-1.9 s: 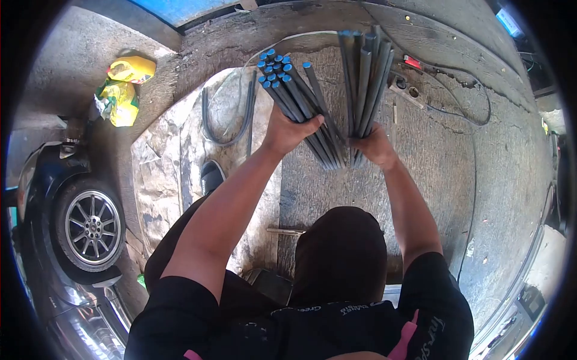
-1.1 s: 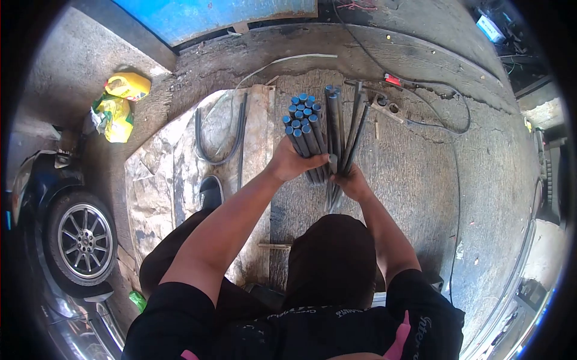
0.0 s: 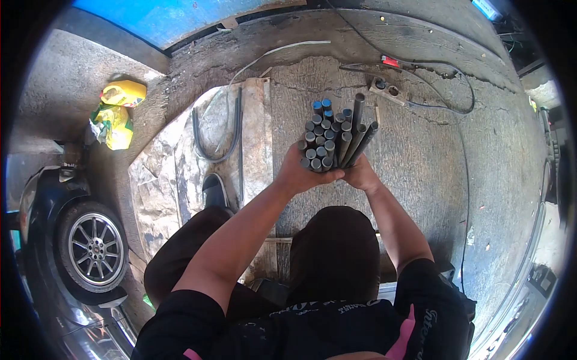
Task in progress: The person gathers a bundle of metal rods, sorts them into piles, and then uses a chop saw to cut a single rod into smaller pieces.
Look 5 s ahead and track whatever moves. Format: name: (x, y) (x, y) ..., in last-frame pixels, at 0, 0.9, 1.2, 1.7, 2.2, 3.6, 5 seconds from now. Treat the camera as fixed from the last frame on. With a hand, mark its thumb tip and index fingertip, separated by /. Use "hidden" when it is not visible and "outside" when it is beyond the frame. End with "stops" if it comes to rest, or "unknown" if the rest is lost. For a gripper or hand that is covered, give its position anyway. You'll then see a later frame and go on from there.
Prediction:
bundle of steel rods: (332, 148) (272, 130) (249, 140) (86, 23) hidden hidden hidden
left hand: (339, 177)/(330, 145) (296, 141)/(293, 130) (245, 132)/(258, 132) (92, 22)/(125, 8) unknown
right hand: (328, 171)/(326, 143) (286, 157)/(297, 126) (252, 157)/(262, 133) unknown

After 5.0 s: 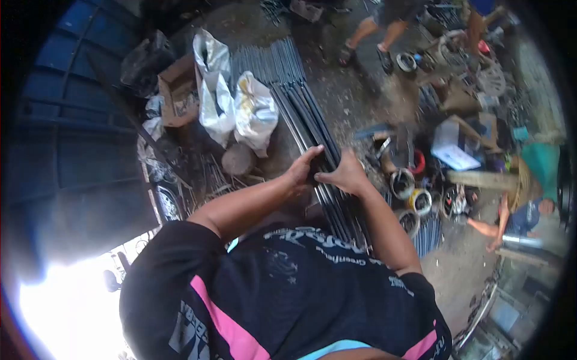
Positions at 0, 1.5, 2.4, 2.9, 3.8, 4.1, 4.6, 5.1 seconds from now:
bundle of steel rods: (321, 165) (291, 59) (290, 57) (287, 61) stops
left hand: (321, 148)/(335, 152) (290, 49)/(288, 56) (287, 48)/(279, 48) (283, 56)/(271, 59) (287, 59)/(281, 55) (285, 62)/(281, 58) (286, 67)/(285, 68) (286, 60)/(284, 61)
right hand: (321, 178)/(338, 151) (290, 56)/(296, 58) (294, 59)/(298, 58) (297, 57)/(301, 56) (299, 57)/(303, 56) (296, 57)/(297, 54) (290, 57)/(288, 53) (287, 57)/(288, 56)

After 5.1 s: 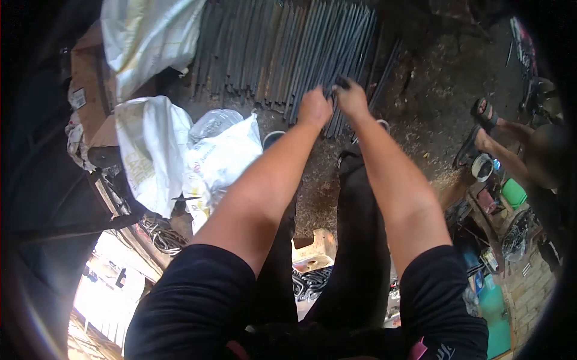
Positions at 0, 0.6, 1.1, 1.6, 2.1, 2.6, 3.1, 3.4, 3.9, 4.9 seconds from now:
left hand: (328, 98)/(322, 93) (192, 335)/(195, 320) outside/(229, 359) (215, 346)/(216, 343) (188, 347)/(188, 345) (149, 339)/(148, 338) (112, 321)/(111, 318) (96, 304)/(96, 300) (68, 275)/(69, 272) (37, 242)/(37, 239)
right hand: (335, 87)/(341, 77) (195, 336)/(192, 323) (226, 358)/(226, 354) (214, 347)/(215, 345) (185, 348)/(187, 346) (146, 340)/(147, 338) (111, 320)/(111, 319) (95, 302)/(96, 301) (67, 275)/(68, 273) (36, 240)/(36, 240)

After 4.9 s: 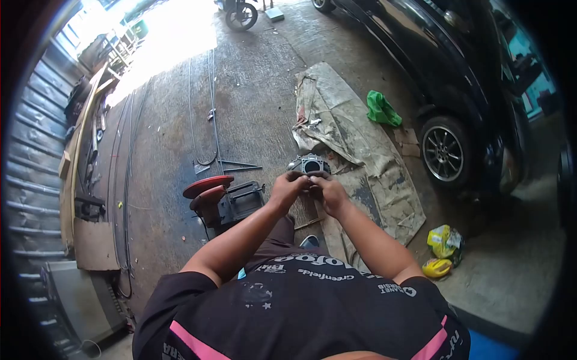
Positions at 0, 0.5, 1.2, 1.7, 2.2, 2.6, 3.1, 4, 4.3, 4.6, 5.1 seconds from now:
dark straight steel rod: hidden hidden hidden hidden hidden hidden (354, 263) (346, 255) (323, 246) (285, 215) (253, 194)
left hand: (305, 178)/(306, 177) (257, 91)/(261, 94) (234, 145)/(234, 145) (245, 176)/(244, 174) (271, 226)/(270, 224) (327, 225)/(324, 225) (354, 244)/(354, 243) (344, 255)/(347, 254) (325, 246)/(325, 241) (290, 219)/(292, 214) (258, 200)/(260, 198)
right hand: (313, 177)/(309, 175) (265, 91)/(261, 92) (231, 135)/(231, 142) (242, 166)/(245, 172) (263, 224)/(267, 228) (317, 224)/(319, 225) (345, 248)/(348, 246) (337, 246)/(340, 247) (308, 232)/(314, 233) (278, 199)/(284, 200) (254, 184)/(258, 184)

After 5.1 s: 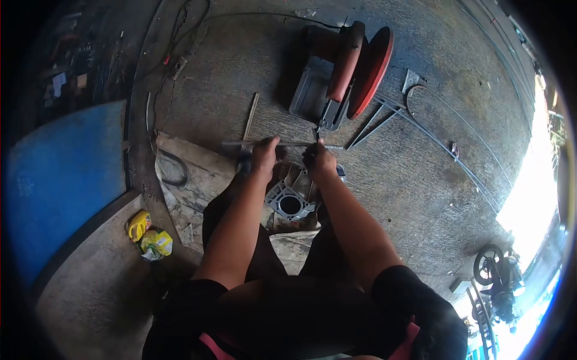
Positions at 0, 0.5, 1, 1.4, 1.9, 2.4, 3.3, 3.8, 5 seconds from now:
dark straight steel rod: (284, 144) (287, 80) (302, 74) (294, 77) (280, 92) (275, 106) (287, 89) (289, 75) (315, 73)
left hand: (276, 137)/(279, 143) (274, 72)/(273, 80) (284, 64)/(285, 68) (272, 73)/(275, 75) (259, 94)/(263, 93) (258, 97)/(264, 98) (264, 75)/(273, 77) (269, 66)/(272, 68) (304, 67)/(307, 68)
right hand: (311, 147)/(309, 150) (307, 83)/(301, 85) (306, 78)/(310, 76) (305, 81)/(309, 78) (313, 87)/(309, 84) (308, 108)/(301, 107) (319, 101)/(315, 100) (300, 89)/(307, 80) (320, 92)/(321, 93)

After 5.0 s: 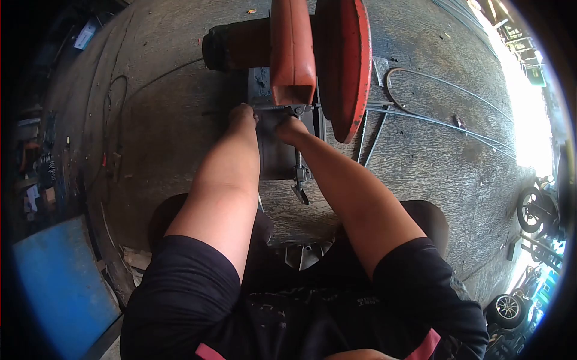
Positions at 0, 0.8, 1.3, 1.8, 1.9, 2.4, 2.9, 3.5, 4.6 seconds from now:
short thin steel rod: (362, 140) (362, 140) (362, 140) (362, 140) (362, 140) (362, 140) (363, 150) (344, 178) (260, 144)
left hand: (245, 107)/(250, 107) (250, 109)/(253, 116) (262, 117)/(258, 125) (290, 122)/(292, 127) (312, 131)/(312, 138) (348, 155)/(338, 157) (342, 150)/(337, 157) (350, 156)/(343, 158) (247, 128)/(250, 137)
right hand: (279, 131)/(282, 133) (283, 123)/(280, 127) (289, 125)/(289, 127) (327, 143)/(326, 146) (333, 143)/(330, 145) (356, 160)/(356, 162) (362, 153)/(360, 156) (338, 188)/(340, 189) (301, 146)/(309, 144)

